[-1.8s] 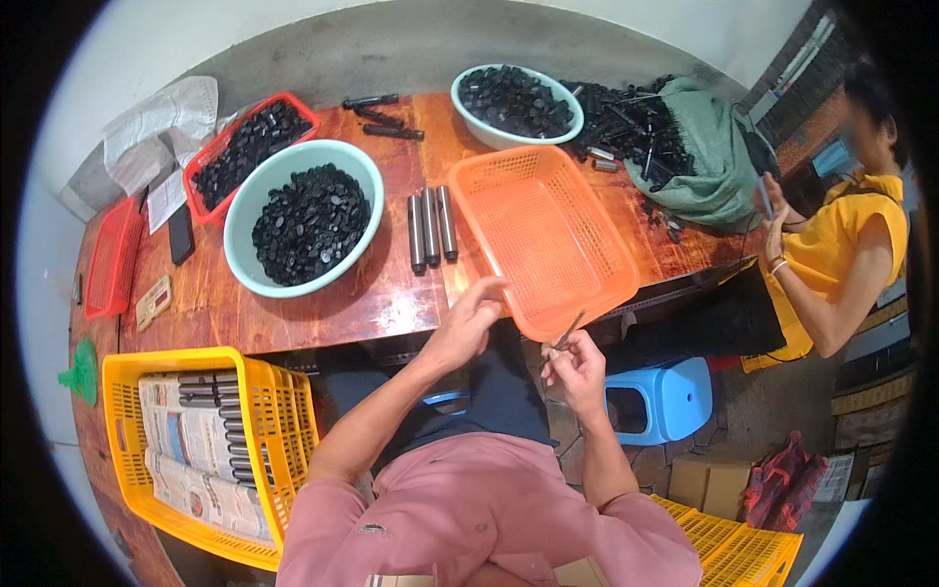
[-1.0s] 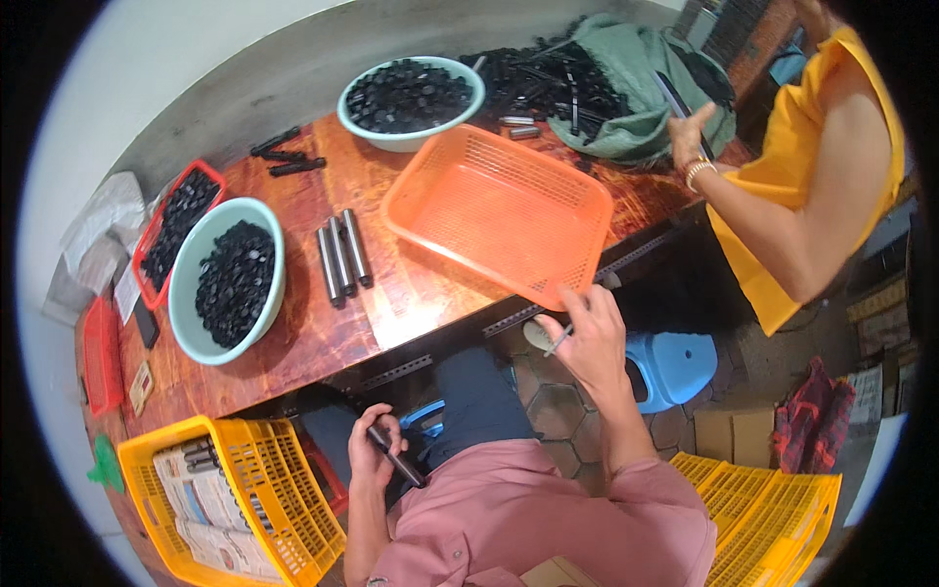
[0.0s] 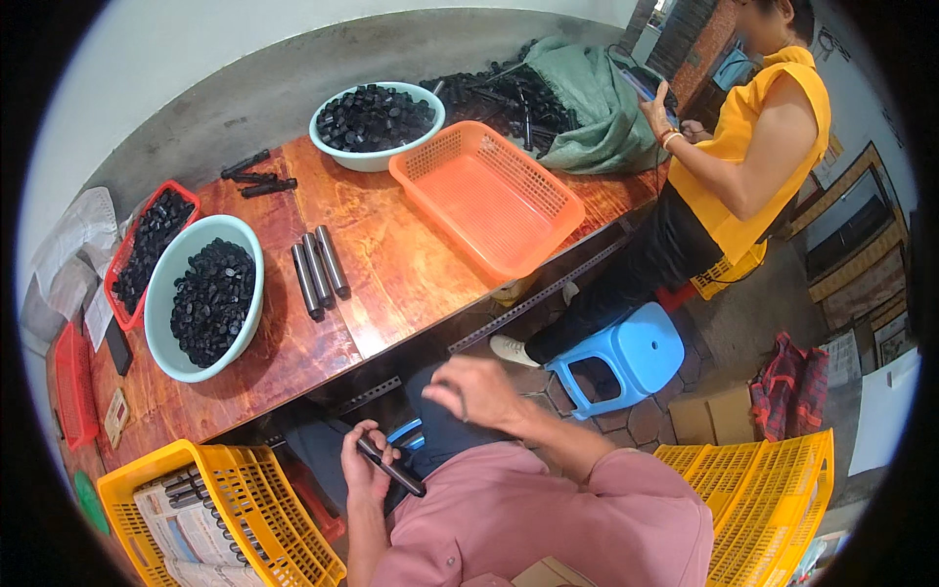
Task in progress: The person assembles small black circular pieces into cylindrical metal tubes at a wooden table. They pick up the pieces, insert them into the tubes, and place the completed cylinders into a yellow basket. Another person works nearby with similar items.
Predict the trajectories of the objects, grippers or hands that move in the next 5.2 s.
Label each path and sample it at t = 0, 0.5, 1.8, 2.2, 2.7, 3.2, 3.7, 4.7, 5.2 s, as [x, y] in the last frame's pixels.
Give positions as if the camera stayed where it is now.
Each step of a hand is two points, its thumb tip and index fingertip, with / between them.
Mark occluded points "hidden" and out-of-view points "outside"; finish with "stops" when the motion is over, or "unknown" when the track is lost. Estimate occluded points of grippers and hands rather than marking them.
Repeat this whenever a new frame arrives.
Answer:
thin metal rod: hidden hidden hidden [425, 406] [410, 274] stops
metal tube with side hole: [392, 468] [394, 468] [390, 454] [364, 420] [360, 426] [361, 416] [369, 409] [377, 412] [390, 404]
left hand: [358, 426]/[374, 425] [360, 432]/[376, 445] [351, 421]/[372, 429] [319, 393]/[349, 385] [319, 404]/[339, 385] [329, 402]/[352, 383] [355, 409]/[362, 381] [368, 413]/[359, 388] [394, 406]/[382, 377]
right hand: [432, 391]/[441, 381] [593, 162]/[594, 158] [598, 193]/[597, 195] [415, 410]/[407, 395] [431, 271]/[439, 267] [418, 372]/[411, 360] [395, 429]/[385, 406] [406, 434]/[397, 421] [397, 424]/[396, 399]

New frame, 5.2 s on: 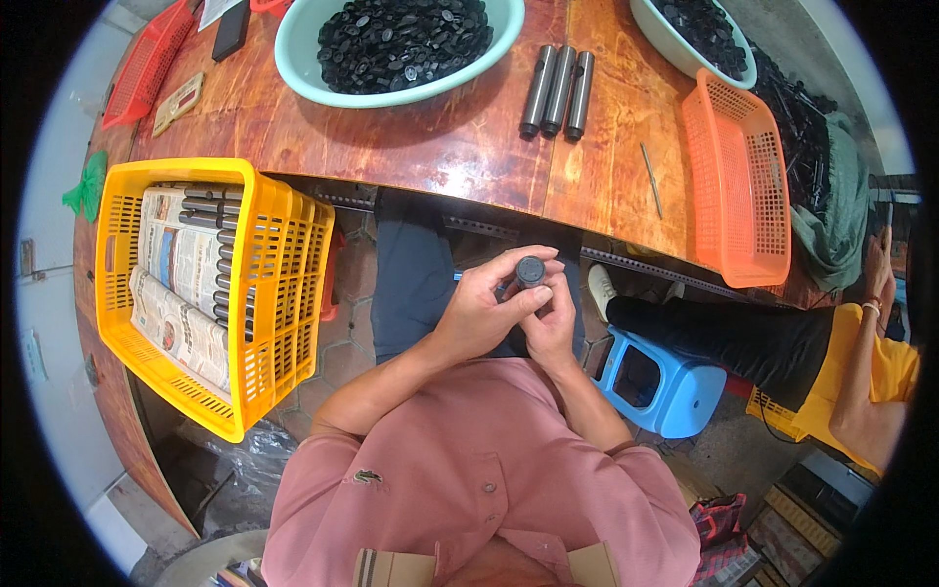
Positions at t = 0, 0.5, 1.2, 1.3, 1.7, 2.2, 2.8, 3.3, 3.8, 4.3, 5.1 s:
metal tube with side hole: [525, 277] [524, 275] [513, 292] [513, 289] [506, 255] [462, 219] [503, 228] [522, 248] [512, 255] [512, 257] [498, 138]
left hand: [541, 292]/[550, 251] [527, 276]/[538, 246] [491, 224]/[513, 220] [490, 220]/[510, 218] [482, 189]/[497, 185] [445, 157]/[468, 157] [486, 181]/[496, 155] [503, 209]/[533, 189] [488, 180]/[520, 184] [484, 184]/[519, 185] [517, 116]/[515, 144]
right hand: [507, 297]/[525, 272] [511, 311]/[512, 285] [531, 304]/[494, 305] [535, 295]/[494, 301] [537, 250]/[487, 267] [633, 195]/[643, 187] [547, 254]/[542, 224] [512, 292]/[516, 263] [516, 291]/[500, 277] [516, 291]/[499, 277] [492, 171]/[505, 153]

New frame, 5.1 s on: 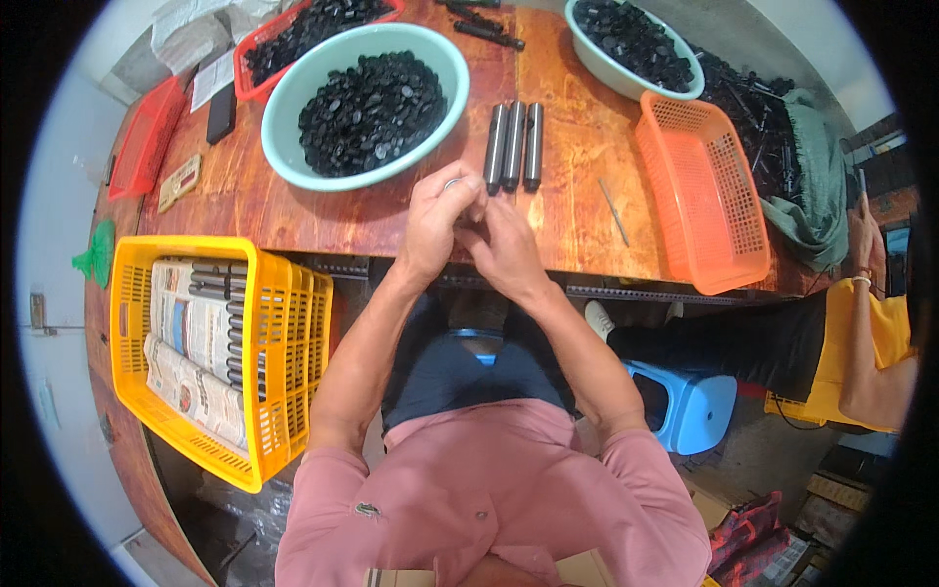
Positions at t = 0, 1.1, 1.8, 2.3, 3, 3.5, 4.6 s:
orange plastic basket: [703, 191] [703, 191] [703, 191] [703, 191] [703, 191] [703, 191] [674, 196]
metal tube with side hole: [461, 203] [466, 209] [494, 290] [489, 294] [497, 297] [455, 306] [485, 298]
left hand: [471, 182]/[474, 207] [469, 166]/[475, 197] [469, 238]/[495, 229] [467, 244]/[495, 233] [489, 305]/[512, 268] [444, 266]/[469, 258] [501, 261]/[507, 251]
right hand: [462, 232]/[472, 214] [459, 230]/[470, 215] [513, 303]/[488, 321] [506, 309]/[478, 323] [496, 322]/[484, 301] [483, 339]/[476, 324] [745, 272]/[758, 253]

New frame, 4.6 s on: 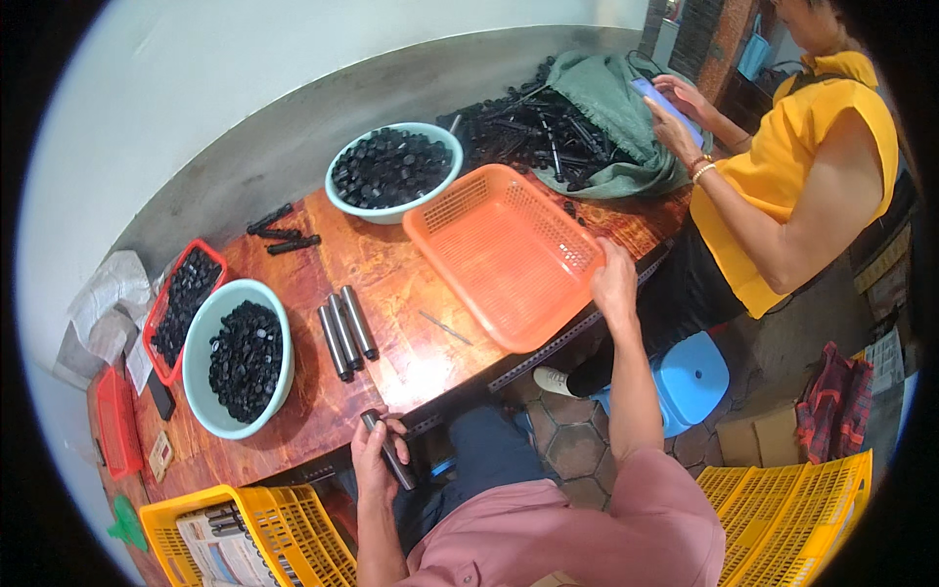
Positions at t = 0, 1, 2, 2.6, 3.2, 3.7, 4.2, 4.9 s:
orange plastic basket: [506, 257] [482, 284] [508, 252] stops
metal tube with side hole: [389, 451] [448, 385] [459, 427] [425, 461] [431, 458] stops
short steel cylinder: hidden [502, 185] [523, 377] [399, 444] [413, 436] [415, 435] [403, 460] [425, 435]
left hand: [380, 421]/[386, 409] [471, 362]/[447, 350] [468, 433]/[470, 410] [434, 468]/[437, 441] [440, 463]/[443, 439] [439, 463]/[448, 444] [441, 465]/[451, 448] [444, 462]/[436, 438]
right hand: [603, 265]/[604, 238] [517, 185]/[511, 181] [530, 382]/[531, 349] [422, 450]/[408, 422] [428, 444]/[420, 416] [423, 438]/[417, 420] [418, 392]/[437, 436] [417, 385]/[437, 428]

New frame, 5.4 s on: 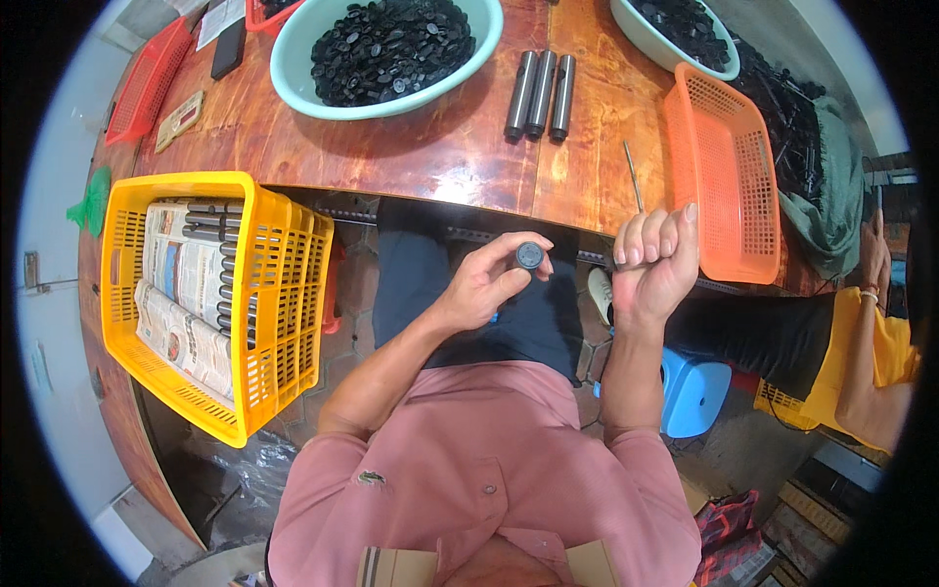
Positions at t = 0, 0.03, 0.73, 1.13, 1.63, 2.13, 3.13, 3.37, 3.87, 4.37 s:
metal tube with side hole: [527, 258] [526, 257] [504, 268] [500, 269] [485, 280] [447, 269] [442, 285] [428, 293] [442, 274] [435, 289]
short steel cylinder: [628, 264] [626, 264] [611, 228] [608, 214] [633, 152] [648, 111] [631, 120] stops
left hand: [532, 274]/[547, 244] [532, 272]/[546, 243] [486, 217]/[516, 214] [480, 213]/[510, 215] [472, 229]/[498, 227] [426, 213]/[455, 214] [426, 249]/[446, 232] [409, 257]/[430, 242] [422, 236]/[443, 217] [416, 257]/[434, 235]
right hand: [698, 205]/[671, 249] [695, 205]/[669, 249] [633, 195]/[626, 186] [604, 186]/[609, 167] [635, 105]/[632, 96] [635, 132]/[640, 113] [399, 79]/[394, 74] [401, 63]/[399, 63] [414, 56]/[396, 58] [380, 57]/[379, 45]

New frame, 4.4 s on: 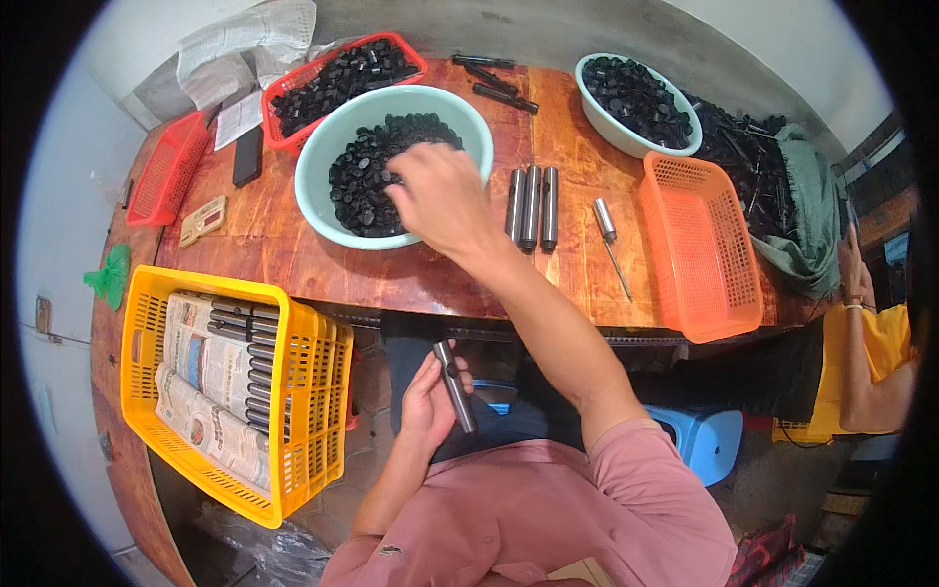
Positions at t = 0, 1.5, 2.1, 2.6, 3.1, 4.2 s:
metal tube with side hole: [455, 387] [445, 393] [434, 395] [470, 401] [476, 407] [345, 288]
handful of black discs: hidden hidden [376, 177] [536, 166] [518, 206] [526, 215]
left hand: [437, 360]/[451, 340] [427, 366]/[440, 348] [416, 370]/[427, 352] [456, 373]/[471, 358] [464, 377]/[479, 361] [338, 256]/[330, 257]
right hand: [399, 187]/[397, 176] [369, 227]/[366, 179] [383, 190]/[378, 181] [530, 183]/[531, 170] [518, 216]/[520, 181] [493, 416]/[490, 417]

